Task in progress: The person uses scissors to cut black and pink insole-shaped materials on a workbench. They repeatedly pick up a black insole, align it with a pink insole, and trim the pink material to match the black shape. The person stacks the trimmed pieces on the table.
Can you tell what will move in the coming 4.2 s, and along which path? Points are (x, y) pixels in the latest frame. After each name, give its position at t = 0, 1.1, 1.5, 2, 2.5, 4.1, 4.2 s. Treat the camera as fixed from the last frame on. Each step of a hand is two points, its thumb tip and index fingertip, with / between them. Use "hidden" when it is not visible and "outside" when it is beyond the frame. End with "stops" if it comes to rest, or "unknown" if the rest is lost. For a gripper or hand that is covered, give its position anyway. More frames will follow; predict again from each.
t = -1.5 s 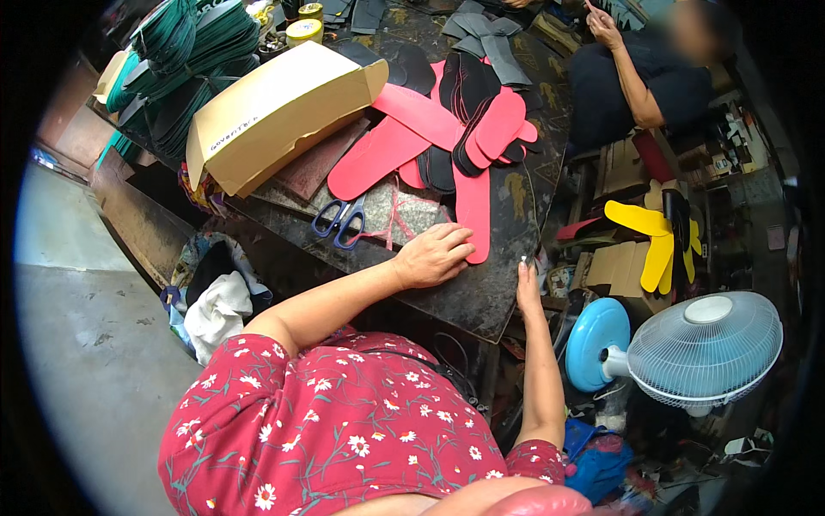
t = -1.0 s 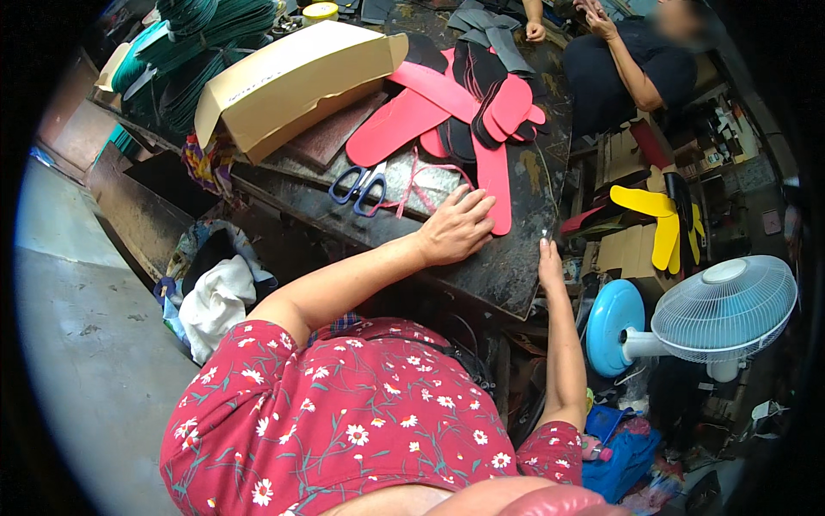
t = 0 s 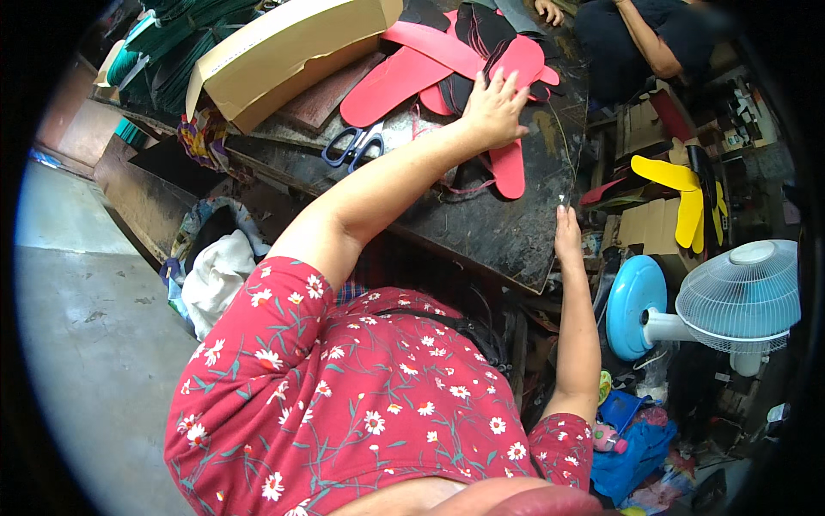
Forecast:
blue-handled scissors: (357, 146) (368, 138) (460, 206) (527, 170) (540, 197) (557, 200) (559, 197)
pink string: (458, 188) (385, 148) (411, 225) (518, 210) (553, 226) (421, 139) (414, 135)
pink and black insole: (518, 67) (505, 142) stops
left hand: (522, 130)/(524, 89) (379, 150)/(355, 109) (444, 209)/(457, 187) (527, 212)/(524, 166) (513, 220)/(528, 204) (394, 114)/(391, 140) (390, 114)/(386, 135)
right hand: (558, 205)/(557, 206) (563, 204)/(582, 189) (499, 219)/(495, 222) (524, 228)/(532, 213) (524, 231)/(526, 208) (547, 217)/(552, 211) (551, 214)/(552, 211)

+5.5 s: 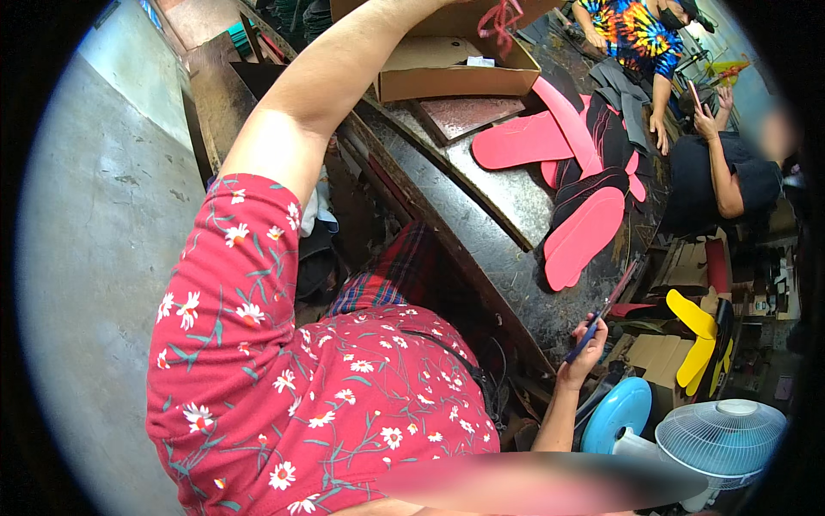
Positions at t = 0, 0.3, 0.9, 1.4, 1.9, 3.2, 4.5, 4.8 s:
pink string: (500, 23) (464, 109) (464, 109) (470, 101) (474, 99) (264, 169) (284, 166) (284, 166)
cardboard shoebox: (451, 54) (471, 67) (460, 58) (466, 59) (474, 56) (234, 154) (258, 144) (258, 144)
left hand: outside (457, 84)/(465, 8) (383, 82)/(350, 41) (394, 42)/(362, 42) (420, 27)/(387, 33) (194, 178)/(197, 183) (571, 263)/(585, 203) (578, 238)/(594, 205)

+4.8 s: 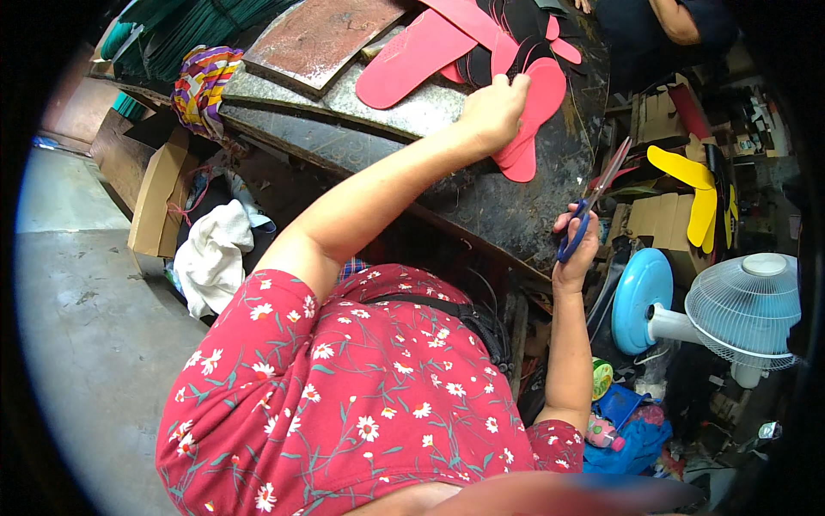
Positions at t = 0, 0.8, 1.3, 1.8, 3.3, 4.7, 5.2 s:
blue-handled scissors: (590, 201) (579, 197) (536, 170) (529, 150) (529, 239) (548, 206) (568, 222)
pink and black insole: (531, 112) (416, 136) (422, 142) (415, 145) (377, 216) (394, 214) (438, 221)
pink insole: (520, 168) (460, 164) (458, 172) stops
left hand: (519, 125)/(522, 84) (481, 150)/(470, 91) (462, 141)/(453, 90) (455, 134)/(460, 96) (413, 225)/(412, 194) (415, 125)/(480, 180) (490, 146)/(503, 157)
right hand: (574, 216)/(572, 205) (563, 215)/(565, 203) (556, 172)/(519, 197) (536, 153)/(521, 178) (526, 270)/(553, 247) (534, 242)/(569, 213) (562, 244)/(583, 238)

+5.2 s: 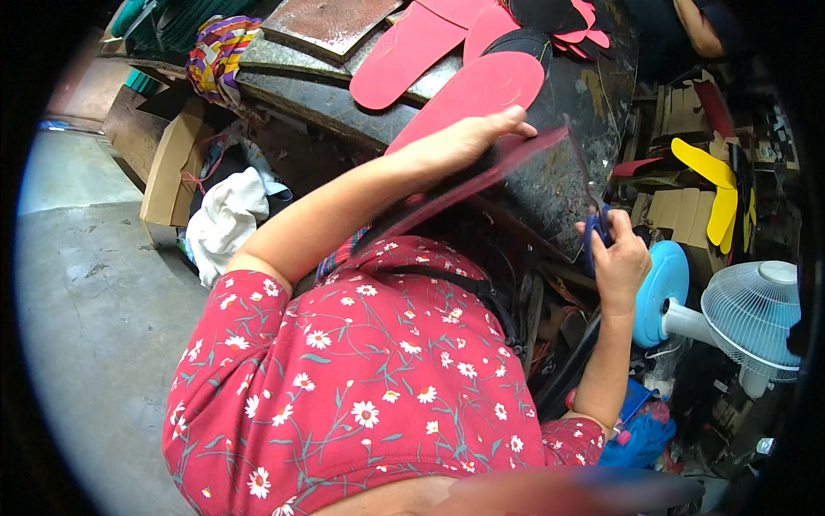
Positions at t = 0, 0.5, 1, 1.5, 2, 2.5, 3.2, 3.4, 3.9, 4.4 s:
blue-handled scissors: (592, 204) (610, 189) (578, 100) (603, 110) (604, 139) (589, 201) (581, 198) (588, 205) (588, 204) (621, 191)
pink and black insole: (462, 190) (482, 201) stops
pink and black insole: (470, 101) (474, 112) (467, 115) (464, 102) (475, 162) (458, 153) (449, 175) (453, 168) (419, 144) (505, 159)
left hand: (517, 118)/(529, 132) (525, 119)/(531, 63) (510, 87)/(500, 52) (480, 92)/(493, 69) (526, 201)/(540, 139) (494, 142)/(507, 119) (494, 133)/(516, 146) (492, 153)/(507, 130) (491, 163)/(505, 114) (577, 179)/(577, 122)
right hand: (584, 225)/(606, 221) (594, 215)/(612, 214) (581, 131)/(607, 119) (585, 127)/(590, 134) (557, 168)/(575, 141) (564, 229)/(592, 208) (570, 228)/(604, 212) (577, 233)/(605, 216) (571, 236)/(604, 211) (603, 211)/(615, 217)

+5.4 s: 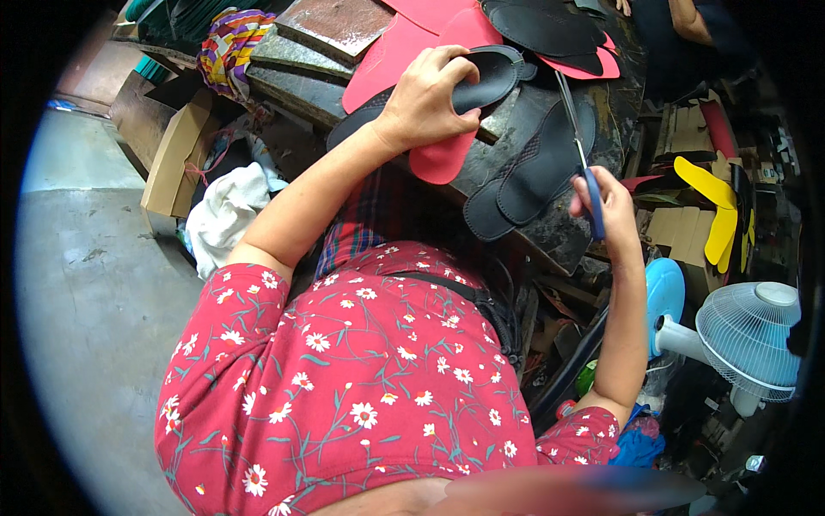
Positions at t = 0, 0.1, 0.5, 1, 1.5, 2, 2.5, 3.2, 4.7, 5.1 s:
blue-handled scissors: (583, 157) (567, 151) (552, 148) (532, 147) (552, 161) (544, 159) (534, 159) (625, 164) (596, 156) (626, 171)
pink and black insole: (432, 101) (430, 106) (411, 116) (406, 128) (407, 127) (410, 123) (410, 132) (469, 184) (467, 214) (467, 214)
pink and black insole: (544, 26) (544, 26) (544, 26) (544, 26) (544, 26) (544, 26) (544, 26) (544, 26) (555, 41) (433, 118)
left hand: (474, 107)/(473, 75) (469, 115)/(466, 85) (450, 129)/(444, 102) (443, 142)/(439, 115) (453, 144)/(457, 94) (445, 142)/(449, 90) (443, 148)/(455, 98) (515, 220)/(553, 168) (566, 61)/(571, 55) (410, 73)/(448, 71)
right hand: (573, 176)/(577, 182) (571, 166)/(558, 186) (567, 166)/(552, 195) (546, 161)/(533, 194) (566, 173)/(544, 200) (565, 165)/(541, 199) (546, 161)/(540, 192) (588, 180)/(601, 175) (566, 171)/(581, 170) (583, 177)/(599, 175)

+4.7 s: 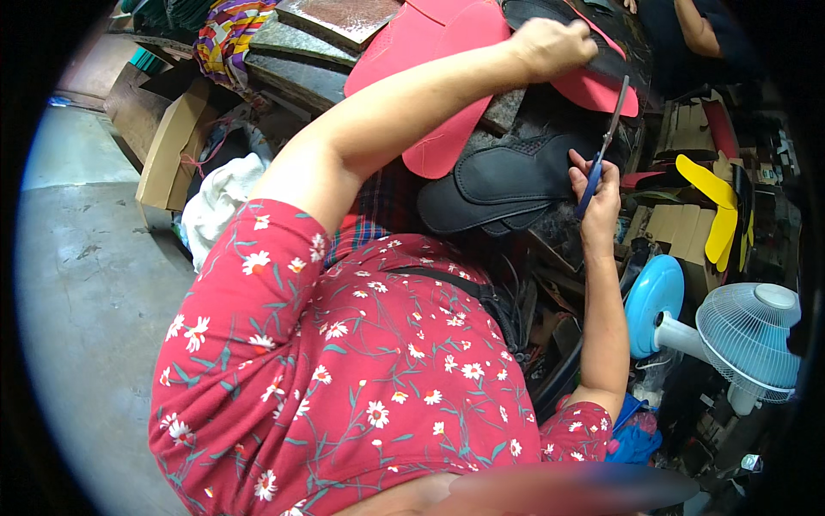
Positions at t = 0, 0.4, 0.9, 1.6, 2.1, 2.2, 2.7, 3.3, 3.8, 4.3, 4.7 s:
blue-handled scissors: (602, 152) (632, 168) (572, 117) (557, 107) (576, 180) (573, 181) (569, 206) (613, 188) (630, 191) (585, 150) (535, 101)
pink and black insole: (567, 36) (445, 110) (442, 99) (436, 99) (442, 146) (447, 147) (450, 146) (477, 189) (510, 180) stops
pink and black insole: hidden (561, 44) (561, 44) (561, 44) (561, 44) (561, 44) (561, 44) (561, 44) (548, 22) outside (438, 15)
left hand: (575, 56)/(579, 51) (418, 63)/(457, 62) (482, 95)/(466, 37) (464, 100)/(455, 50) (453, 158)/(467, 128) (457, 165)/(471, 133) (449, 174)/(472, 138) (513, 202)/(522, 158) (564, 66)/(569, 36) outside (453, 31)/(449, 18)
right hand: (572, 167)/(587, 165) (589, 173)/(605, 172) (587, 135)/(552, 151) (552, 117)/(553, 136) (557, 220)/(594, 193) (557, 224)/(593, 200) (583, 252)/(555, 239) (610, 208)/(593, 213) (619, 207)/(610, 209) (587, 181)/(563, 180) (564, 103)/(519, 139)

